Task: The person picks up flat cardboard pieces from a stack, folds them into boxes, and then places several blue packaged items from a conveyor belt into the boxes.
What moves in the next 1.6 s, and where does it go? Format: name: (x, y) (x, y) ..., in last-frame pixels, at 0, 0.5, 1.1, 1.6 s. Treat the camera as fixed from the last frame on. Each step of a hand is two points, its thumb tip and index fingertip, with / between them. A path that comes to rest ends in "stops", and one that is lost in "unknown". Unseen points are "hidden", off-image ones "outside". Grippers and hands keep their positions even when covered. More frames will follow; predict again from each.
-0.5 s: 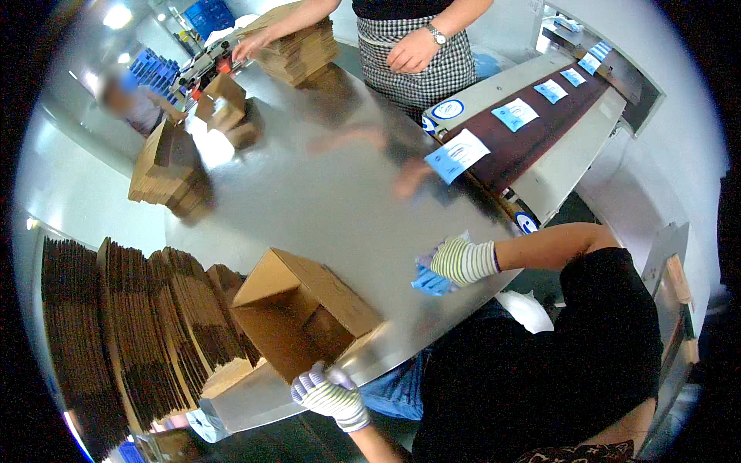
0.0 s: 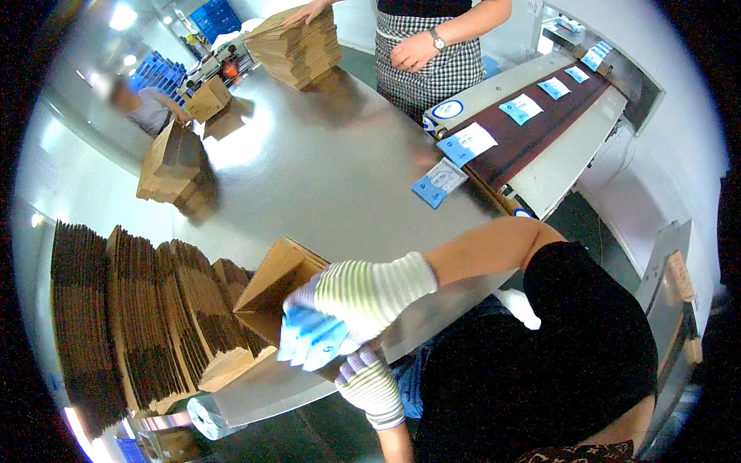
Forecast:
bunch of blue and white packets: (313, 336) (353, 332) (356, 319) (356, 319)
open cardboard box: (289, 299) (307, 314) (323, 312) (320, 310)
right hand: (332, 343)/(306, 325) (363, 353)/(339, 345) (421, 177)/(414, 164) (419, 161)/(414, 150)

